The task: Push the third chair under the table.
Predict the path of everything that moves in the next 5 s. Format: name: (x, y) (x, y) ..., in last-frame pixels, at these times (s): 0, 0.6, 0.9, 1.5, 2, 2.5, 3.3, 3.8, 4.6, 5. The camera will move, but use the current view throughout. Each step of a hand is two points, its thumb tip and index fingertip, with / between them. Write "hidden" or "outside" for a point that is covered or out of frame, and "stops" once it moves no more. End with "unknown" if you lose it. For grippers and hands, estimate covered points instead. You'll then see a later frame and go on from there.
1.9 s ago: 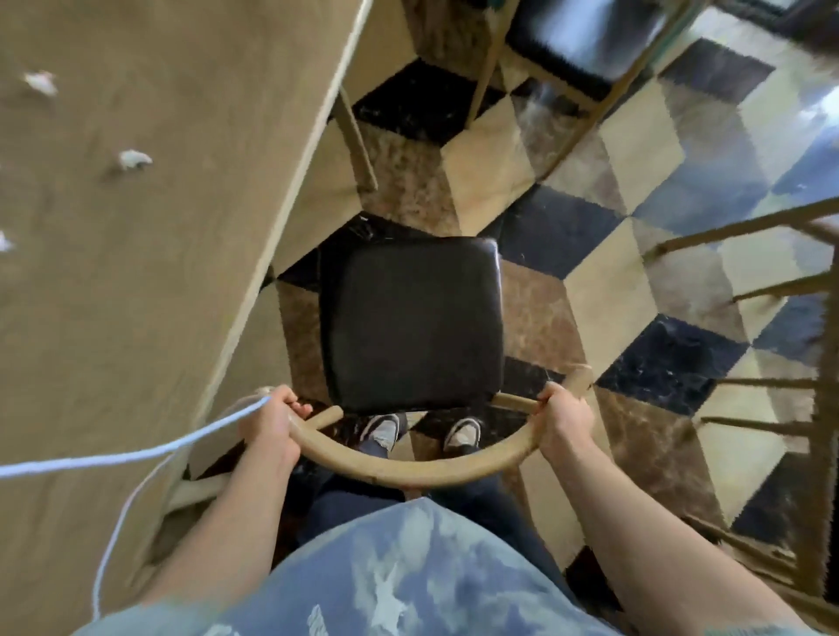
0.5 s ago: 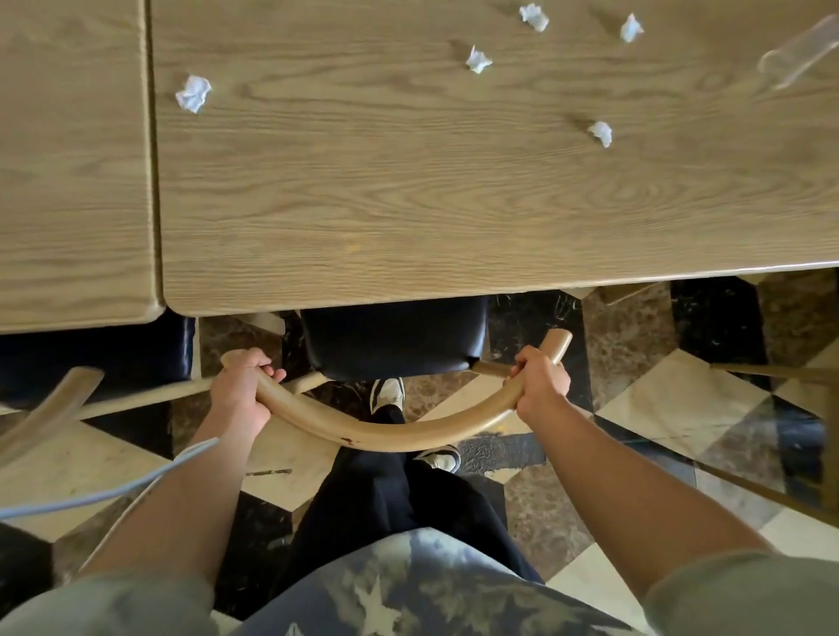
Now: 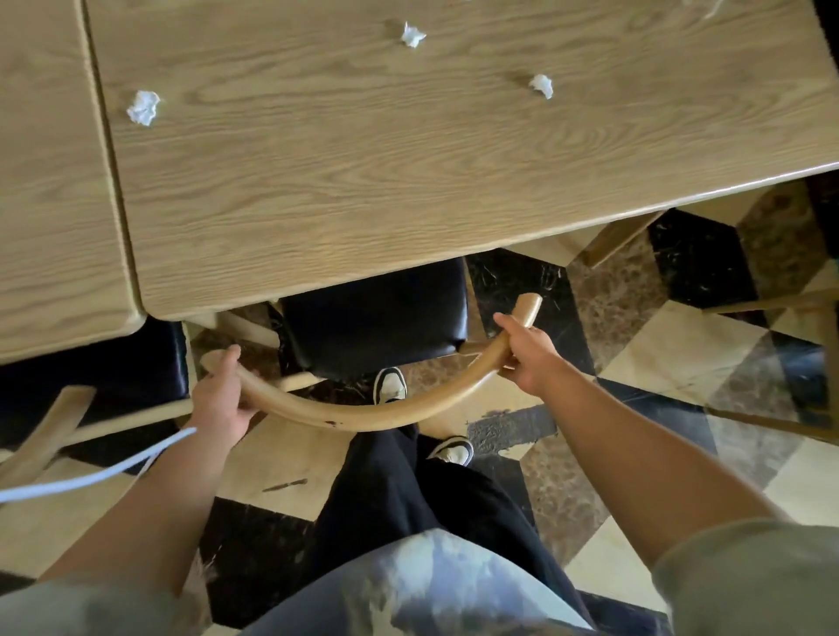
wooden chair with black seat: (374, 348) (413, 319) stops
wooden chair with black seat: outside outside outside outside outside outside (703, 338) (663, 321) (581, 308) (572, 295)
left hand: (242, 350)/(243, 362) (550, 414)/(528, 420) (757, 429)/(704, 424) outside outside outside (729, 355)/(721, 363) (682, 384)/(690, 388) (585, 343)/(594, 346) (566, 294)/(544, 301)
right hand: (491, 317)/(497, 328) (745, 503)/(707, 493) outside/(838, 557) outside outside outside outside outside (807, 270)/(814, 271) (791, 231)/(784, 233)

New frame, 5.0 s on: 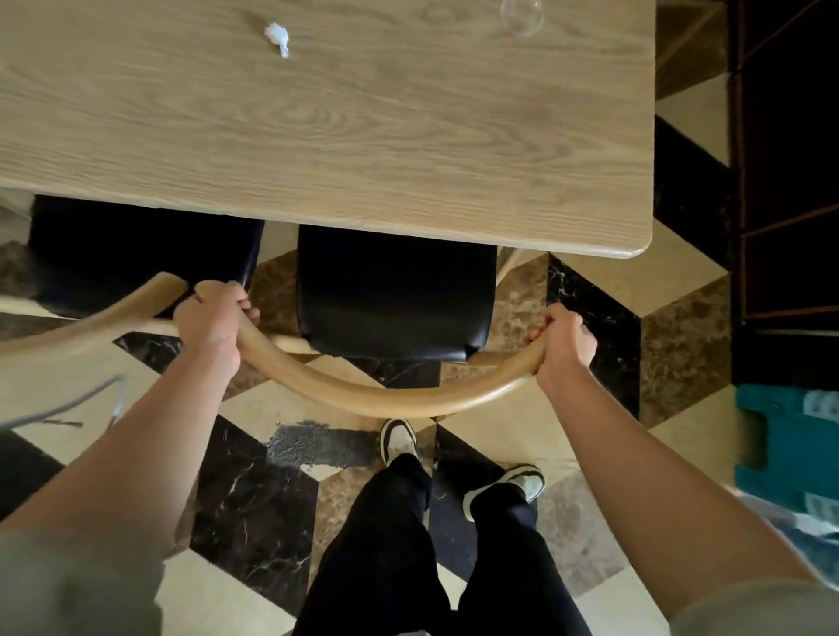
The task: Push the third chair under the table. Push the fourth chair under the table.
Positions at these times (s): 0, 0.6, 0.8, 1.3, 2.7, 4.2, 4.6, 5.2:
wooden chair with black seat: (393, 321) (387, 310) (384, 297) (390, 311) hidden hidden hidden hidden
left hand: (245, 293)/(237, 296) (291, 321)/(270, 314) (286, 302)/(265, 290) (278, 305)/(268, 308) (783, 37)/(767, 49) outside outside outside
right hand: (541, 314)/(538, 315) (485, 334)/(506, 326) (483, 312)/(504, 304) (486, 316)/(503, 323) outside outside outside outside

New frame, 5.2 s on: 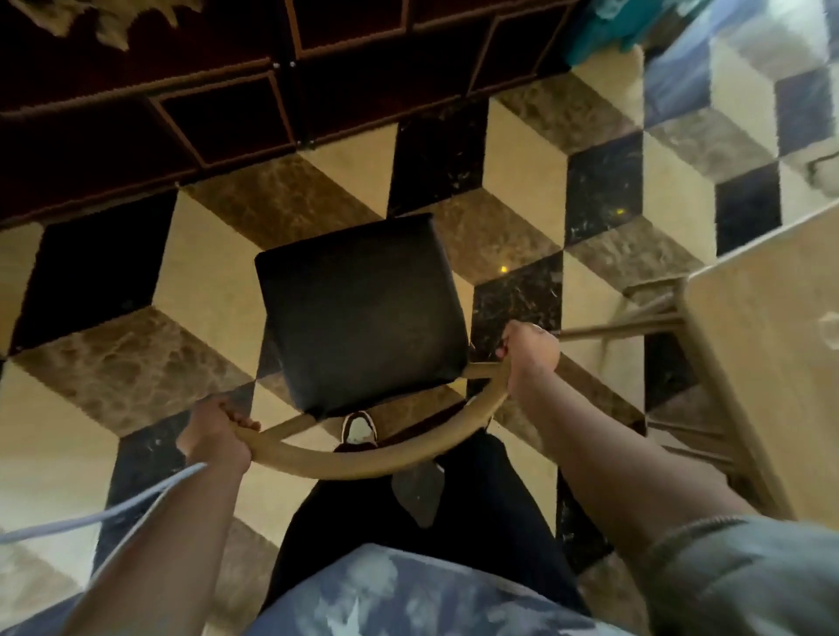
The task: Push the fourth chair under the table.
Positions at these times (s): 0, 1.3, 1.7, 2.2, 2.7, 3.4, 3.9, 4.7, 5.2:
wooden chair with black seat: (364, 341) (615, 536) (643, 478) (649, 467) (632, 453) (700, 513) stops
left hand: (227, 402)/(220, 413) (582, 430)/(582, 431) (644, 368)/(635, 375) (658, 325)/(610, 332) (693, 349)/(654, 335) outside outside outside outside
right hand: (507, 333)/(504, 330) outside (736, 626)/(740, 628) (811, 609)/(777, 589) outside/(773, 632) outside outside outside outside

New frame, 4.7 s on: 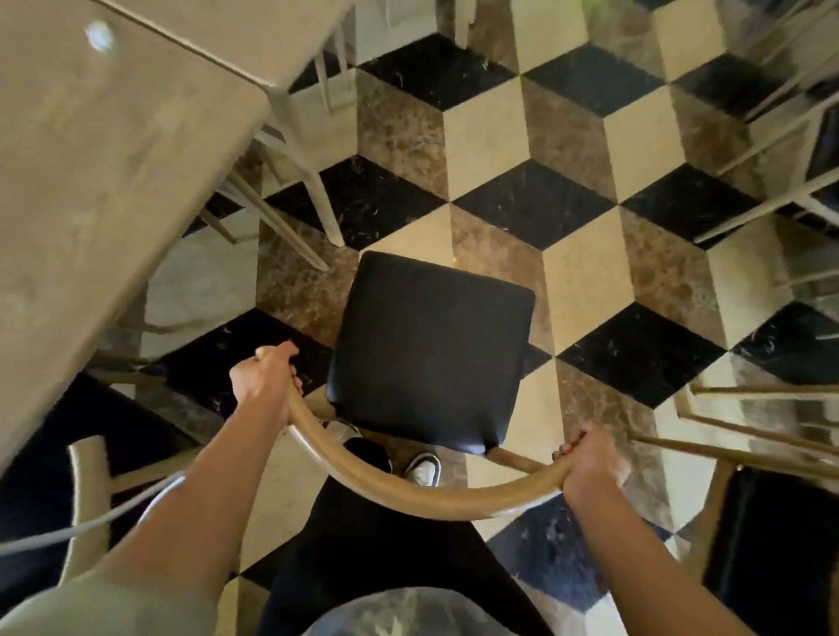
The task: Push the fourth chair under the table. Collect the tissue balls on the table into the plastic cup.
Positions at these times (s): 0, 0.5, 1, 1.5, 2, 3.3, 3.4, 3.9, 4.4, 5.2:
wooden chair with black seat: (426, 374) (331, 334) (303, 368) (278, 352) (268, 339) (261, 327) (260, 328) (247, 307) stops
left hand: (292, 347)/(290, 355) (137, 395)/(142, 403) (121, 477)/(140, 495) (118, 467)/(137, 469) (76, 428)/(102, 422) (168, 380)/(151, 402) (168, 382)/(151, 403) (185, 355)/(215, 371) (422, 155)/(423, 185) outside
right hand: (574, 427)/(576, 434) (448, 262)/(450, 271) (386, 226)/(392, 238) (315, 206)/(319, 210) (260, 170)/(269, 174) (275, 209)/(294, 204) (274, 208)/(297, 206) (330, 203)/(337, 223) (602, 171)/(586, 184) outside

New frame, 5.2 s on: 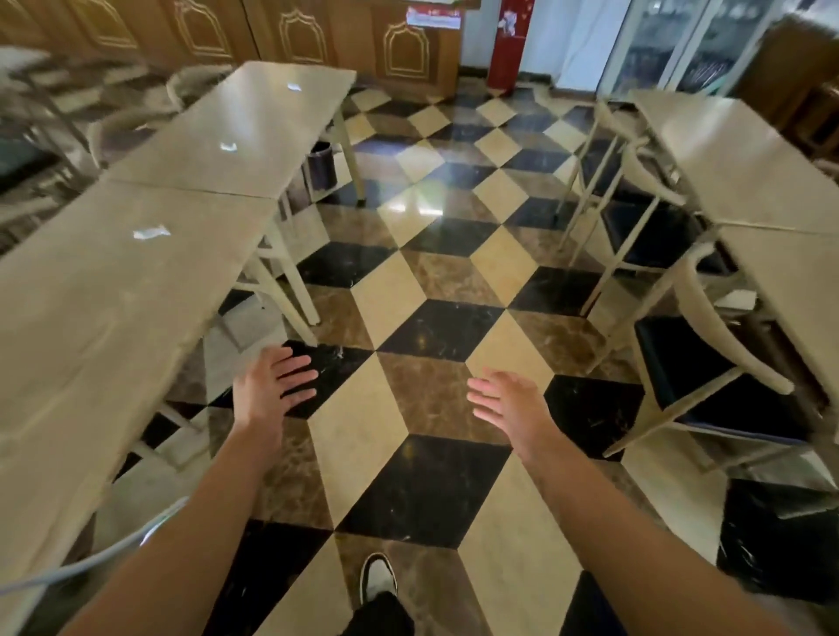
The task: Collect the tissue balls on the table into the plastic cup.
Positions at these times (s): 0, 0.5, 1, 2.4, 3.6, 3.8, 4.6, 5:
left hand: (276, 352)/(293, 356) (279, 176)/(293, 191) (269, 81)/(274, 100) (233, 146)/(224, 154) (264, 211)/(263, 200) (239, 239)/(246, 224) (93, 412)/(95, 393) outside/(10, 519)
right hand: (489, 380)/(479, 376) (424, 203)/(418, 207) (377, 102)/(370, 108) (293, 93)/(291, 91) (266, 191)/(272, 197) (205, 215)/(205, 219) (86, 377)/(82, 381) outside

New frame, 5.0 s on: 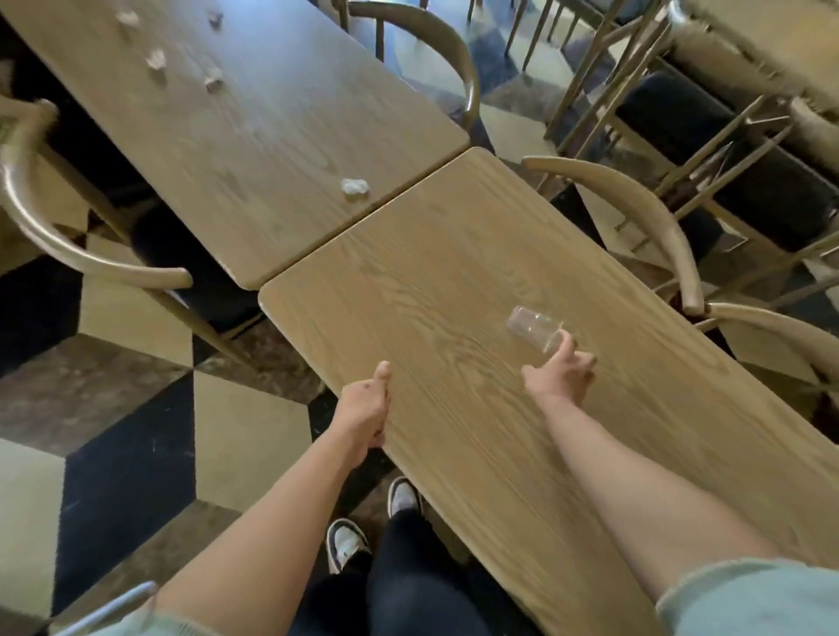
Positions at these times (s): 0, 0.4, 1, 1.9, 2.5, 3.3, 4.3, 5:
clear plastic cup: (537, 330) (487, 290) (323, 230) (263, 177) (234, 167) (72, 67) (71, 16) outside
crumpled white tissue ball: (354, 187) (354, 187) (354, 187) (354, 187) (295, 146) hidden hidden hidden
crumpled white tissue ball: (156, 59) (156, 59) (156, 59) (156, 59) (156, 59) (156, 59) outside hidden
crumpled white tissue ball: (127, 20) (127, 20) (127, 20) (127, 20) (127, 20) (127, 20) (127, 20) (97, 3)
left hand: (381, 361)/(380, 400) (364, 332)/(374, 323) (320, 209)/(322, 193) (265, 206)/(277, 174) (249, 179)/(243, 152) (89, 75)/(76, 53) (80, 25)/(74, 4) outside
right hand: (523, 370)/(558, 338) (499, 303)/(507, 304) (302, 241)/(339, 218) (233, 173)/(292, 157) (292, 143)/(300, 147) (195, 79)/(223, 82) outside outside

